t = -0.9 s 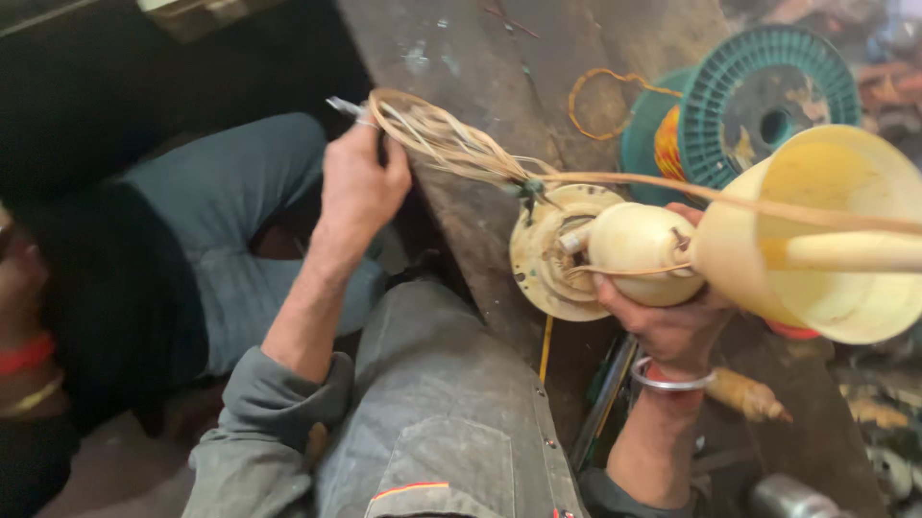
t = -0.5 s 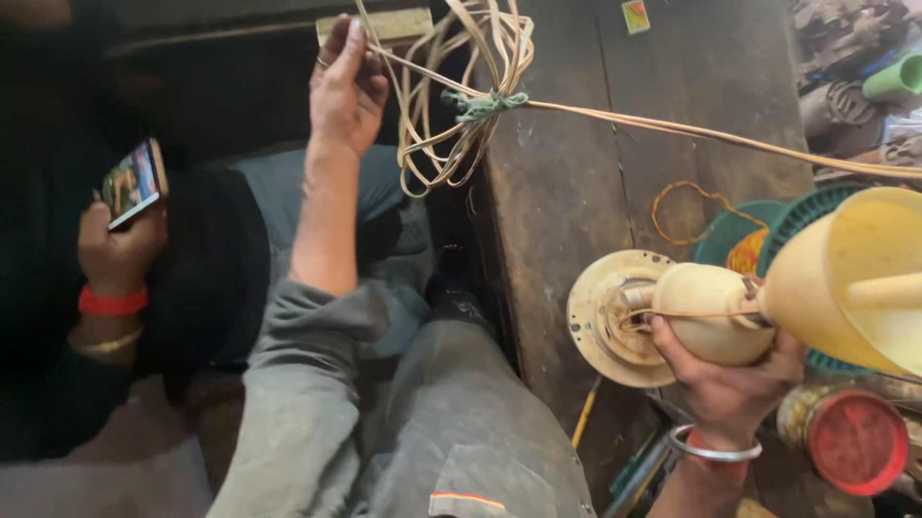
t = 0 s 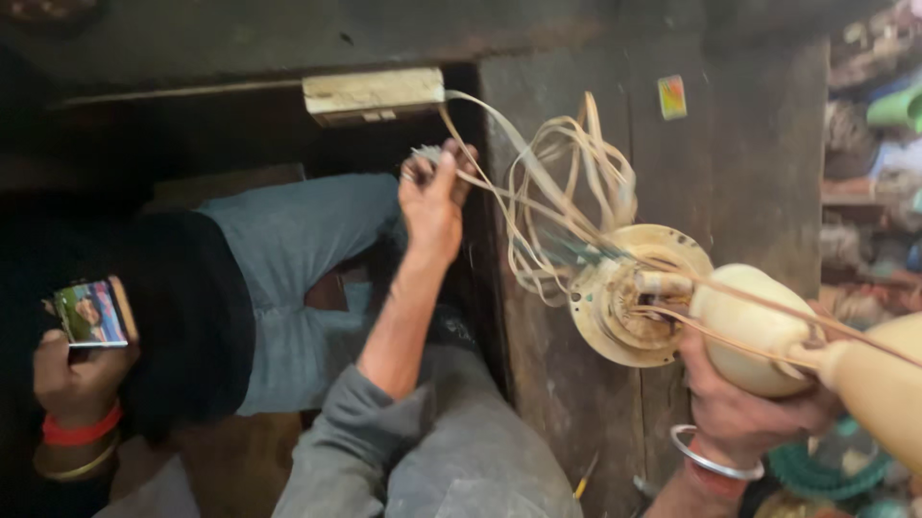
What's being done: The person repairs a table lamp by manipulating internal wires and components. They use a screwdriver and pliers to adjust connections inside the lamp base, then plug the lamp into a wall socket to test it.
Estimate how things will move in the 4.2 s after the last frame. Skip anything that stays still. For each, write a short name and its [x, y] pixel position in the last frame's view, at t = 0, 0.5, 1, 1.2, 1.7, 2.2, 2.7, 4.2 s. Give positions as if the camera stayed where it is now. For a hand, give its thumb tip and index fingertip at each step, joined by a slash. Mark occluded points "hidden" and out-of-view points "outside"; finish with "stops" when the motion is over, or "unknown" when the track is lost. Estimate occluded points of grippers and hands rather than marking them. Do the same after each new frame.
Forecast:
cream table lamp: [778, 342] [799, 314] [820, 278] [826, 274] [837, 271] [842, 258] [847, 250] [843, 273]
bundled beige power cord with plug: [559, 209] [549, 216] [511, 217] [526, 205] [536, 215] [520, 221] [515, 221] [517, 236]
left hand: [448, 162]/[434, 164] [444, 157]/[450, 154] [447, 162]/[447, 153] [450, 162]/[448, 155] [455, 164]/[450, 159] [440, 176]/[436, 170] [435, 170]/[431, 164] [428, 175]/[422, 173]
right hand: [695, 333]/[802, 327] [724, 305]/[835, 306] [765, 290]/[837, 280] [778, 290]/[833, 275] [786, 265]/[812, 249] [788, 264]/[840, 243] [782, 261]/[852, 235] [748, 259]/[845, 217]

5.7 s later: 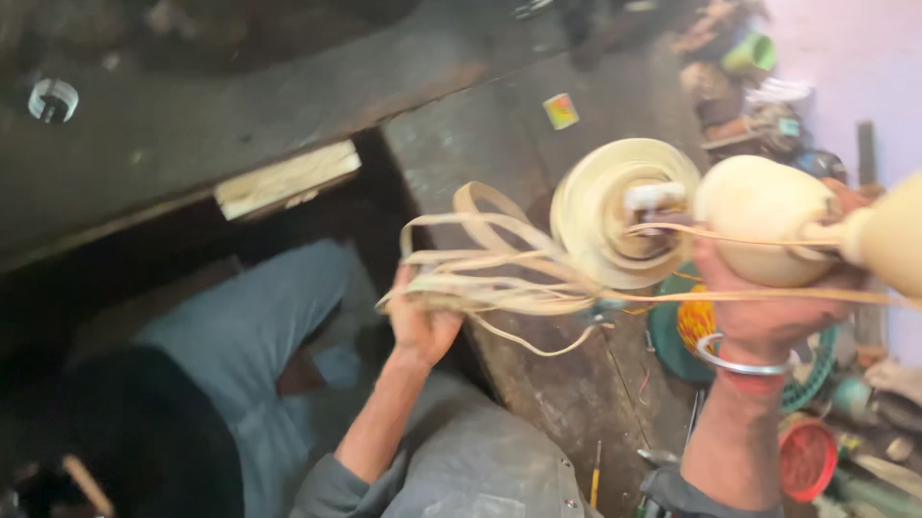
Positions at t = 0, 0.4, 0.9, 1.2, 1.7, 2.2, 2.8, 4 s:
cream table lamp: [785, 226] [791, 270] [788, 274] [759, 242] [753, 112] [726, 113] [746, 119] [742, 189]
bundled beige power cord with plug: [497, 273] [482, 341] [488, 312] [489, 285] [512, 120] [524, 161] [541, 129] [541, 129]
jar with red lid: [804, 458] [804, 458] [804, 458] [804, 458] [804, 458] [804, 458] [804, 458] [716, 493]
left hand: [406, 259]/[439, 262] [481, 227]/[541, 280] [496, 198]/[538, 251] [493, 172]/[543, 219] [436, 53]/[477, 59] [474, 174]/[449, 127] [493, 212]/[497, 188] [539, 461]/[543, 448]
right hand: [698, 240]/[813, 208] [721, 265]/[842, 239] [726, 265]/[838, 243] [698, 237]/[794, 217] [707, 107]/[801, 96] [692, 105]/[774, 93] [660, 171]/[765, 170] [678, 482]/[698, 464]

